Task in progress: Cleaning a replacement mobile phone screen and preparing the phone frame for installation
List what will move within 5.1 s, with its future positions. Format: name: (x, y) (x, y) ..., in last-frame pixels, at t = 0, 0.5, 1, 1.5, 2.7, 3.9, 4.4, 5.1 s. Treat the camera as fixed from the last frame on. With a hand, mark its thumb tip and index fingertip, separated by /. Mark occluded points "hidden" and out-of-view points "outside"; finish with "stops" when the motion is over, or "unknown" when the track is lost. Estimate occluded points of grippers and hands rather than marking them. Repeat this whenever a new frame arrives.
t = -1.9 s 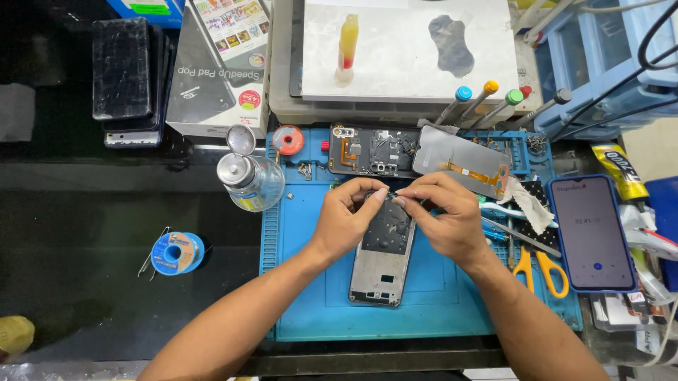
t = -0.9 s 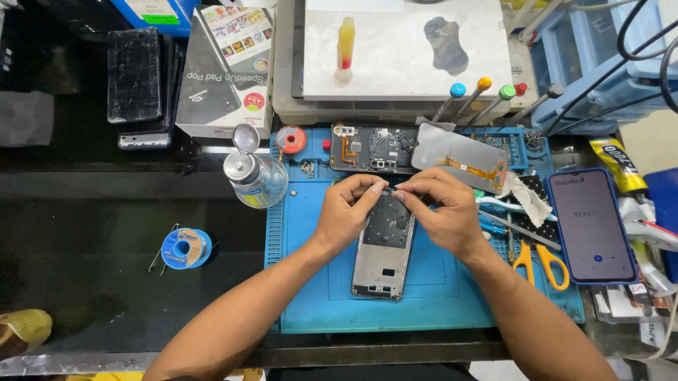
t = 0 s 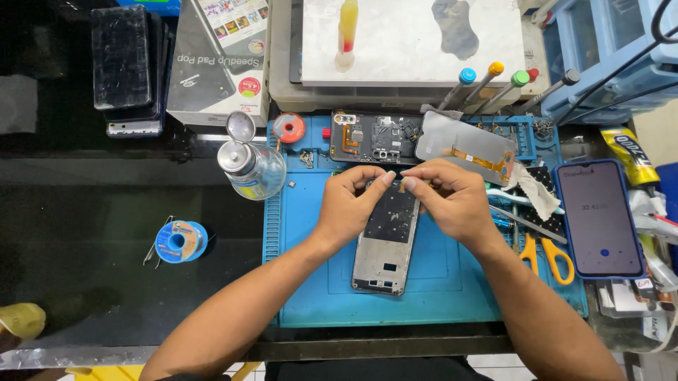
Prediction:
left hand: (389, 175)/(390, 176) (391, 179)/(392, 178) (383, 172)/(394, 179) (390, 180)/(394, 177) (391, 177)/(392, 174) (388, 178)/(386, 166) (381, 177)/(384, 168) (389, 180)/(386, 162)
right hand: (409, 180)/(406, 172) (404, 179)/(402, 161) (403, 182)/(408, 152) (401, 181)/(409, 149) (402, 181)/(416, 144) (412, 180)/(419, 146) (405, 182)/(417, 142) (408, 184)/(427, 139)

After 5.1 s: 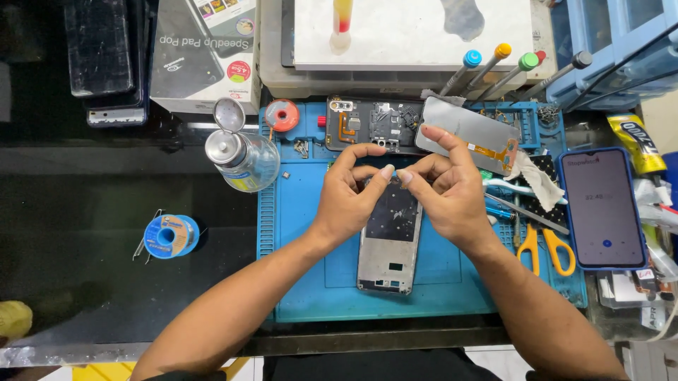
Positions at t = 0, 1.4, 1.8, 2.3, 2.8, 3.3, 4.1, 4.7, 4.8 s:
left hand: (387, 171)/(384, 152) (385, 183)/(383, 149) (389, 185)/(380, 144) (392, 186)/(382, 142) (390, 185)/(380, 142) (392, 184)/(382, 142) (393, 177)/(383, 143) stops
right hand: (407, 175)/(427, 127) (408, 179)/(430, 126) (408, 177)/(429, 125) (413, 172)/(429, 124) (408, 179)/(444, 122) (413, 173)/(430, 124) stops

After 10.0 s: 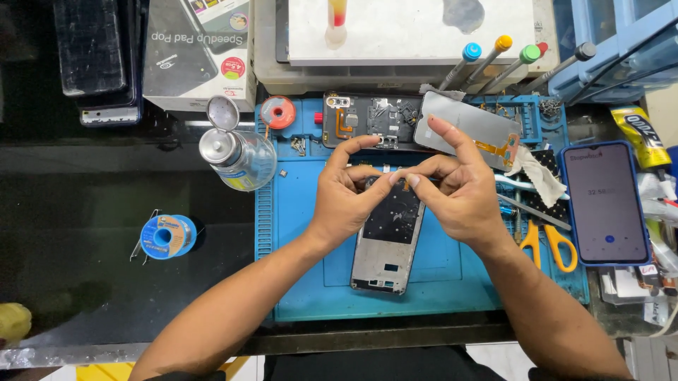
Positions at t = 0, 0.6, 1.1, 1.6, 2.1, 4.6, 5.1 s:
black and silver phone frame: (388, 237) (389, 236) (394, 235) (404, 230) (386, 215) (395, 275) (395, 275)
left hand: (394, 176)/(378, 141) (391, 173)/(376, 142) (388, 170)/(377, 143) (382, 162)/(384, 147) (333, 173)/(331, 164) (301, 200)/(329, 177) (302, 203)/(329, 182)
right hand: (413, 180)/(432, 118) (415, 178)/(433, 118) (410, 178)/(433, 115) (428, 163)/(448, 112) (378, 259)/(416, 167) outside outside

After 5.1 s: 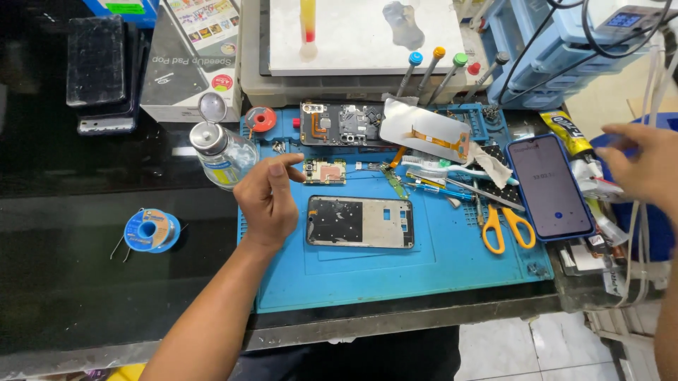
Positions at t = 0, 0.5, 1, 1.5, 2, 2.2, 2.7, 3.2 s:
yellow T-7000 glue tube: (567, 133) (576, 130) (534, 119) (406, 118) (394, 154) (386, 162) (379, 186) (379, 183)
small translucent glue cap: hidden hidden (483, 193) (328, 149) (328, 167) (313, 177) hidden hidden
left hand: (277, 165)/(302, 157) (266, 169)/(294, 159) (348, 201)/(360, 181) (322, 155)/(331, 149) (334, 164)/(335, 143) (344, 175)/(344, 155) (365, 197)/(370, 186) (369, 196)/(373, 189)
right hand: (601, 148)/(605, 130) (580, 143)/(601, 124) (516, 163)/(529, 74) (417, 138)/(418, 91) (438, 126)/(429, 102) (437, 126)/(412, 117) (405, 154)/(391, 168) (405, 150)/(406, 178)

